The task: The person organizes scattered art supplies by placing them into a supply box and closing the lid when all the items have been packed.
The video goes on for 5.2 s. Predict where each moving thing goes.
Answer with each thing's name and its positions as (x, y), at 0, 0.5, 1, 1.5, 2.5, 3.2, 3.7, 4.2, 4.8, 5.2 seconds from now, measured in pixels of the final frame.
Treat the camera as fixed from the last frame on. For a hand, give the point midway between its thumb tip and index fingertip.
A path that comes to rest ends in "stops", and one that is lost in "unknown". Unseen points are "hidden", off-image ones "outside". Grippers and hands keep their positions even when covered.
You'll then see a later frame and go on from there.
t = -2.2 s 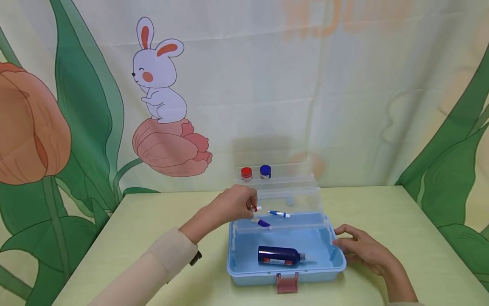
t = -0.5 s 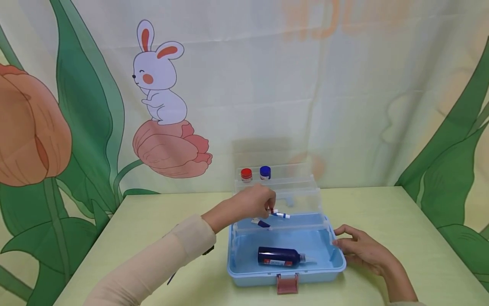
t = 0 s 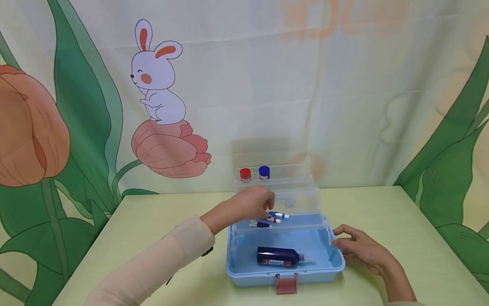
thin blue paintbrush: (169, 280) (169, 280) (169, 280) (169, 280) (182, 256) (185, 246) (187, 244) (187, 240) (189, 230) (190, 226)
left hand: (262, 208) (249, 207) (223, 212) (200, 224) (192, 236) (191, 237) (192, 237) (193, 233) (196, 225) (197, 221)

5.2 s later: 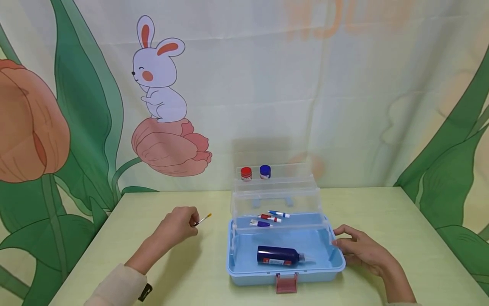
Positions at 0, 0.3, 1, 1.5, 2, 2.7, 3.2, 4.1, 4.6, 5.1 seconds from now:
thin blue paintbrush: (195, 225) (198, 220) (208, 211) (215, 205) (220, 203) (229, 196) (240, 187) (242, 181) (248, 179) (258, 180)
left hand: (197, 220) (199, 215) (207, 207) (214, 203) (218, 200) (227, 193) (236, 185) (241, 178) (248, 176) (257, 176)

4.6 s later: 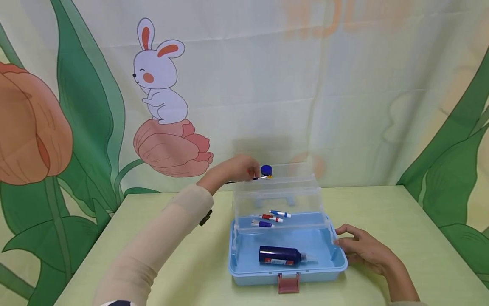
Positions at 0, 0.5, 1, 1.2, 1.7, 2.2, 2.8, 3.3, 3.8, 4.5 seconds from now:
thin blue paintbrush: (249, 179) (259, 180) (268, 183) (267, 184) (264, 188) (268, 187) (260, 195) stops
left hand: (249, 176) (259, 176) (264, 180) (264, 180) (259, 180) (252, 184) (240, 184) (224, 213) (232, 216) (226, 215)
right hand: (317, 230) (317, 230) (317, 230) (317, 230) (318, 230) (318, 230) (318, 231) (318, 226) (317, 218) (309, 217)

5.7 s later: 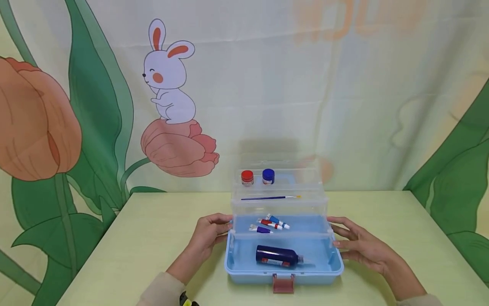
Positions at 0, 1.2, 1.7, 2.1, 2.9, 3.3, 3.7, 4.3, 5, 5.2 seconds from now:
blue supply box with clear lid: (283, 242) (276, 235) (279, 230) (279, 229) (279, 227) stops
left hand: (230, 213) (225, 213) (228, 208) (229, 204) (225, 201) (227, 202) (222, 212) (223, 243) (259, 257) (265, 259)
right hand: (314, 221) (306, 215) (309, 214) (309, 213) (316, 209) (311, 209) (310, 209) (310, 213) stops

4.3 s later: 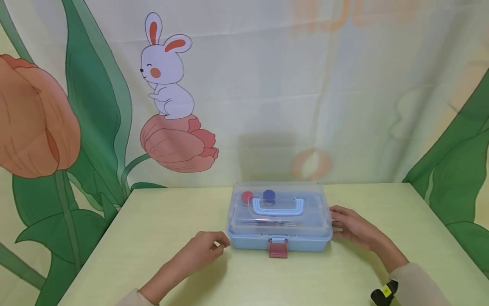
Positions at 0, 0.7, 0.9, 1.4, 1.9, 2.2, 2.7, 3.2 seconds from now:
left hand: (224, 238) (259, 250) (266, 252) (269, 256) (272, 231) (273, 225) (268, 231) (267, 230)

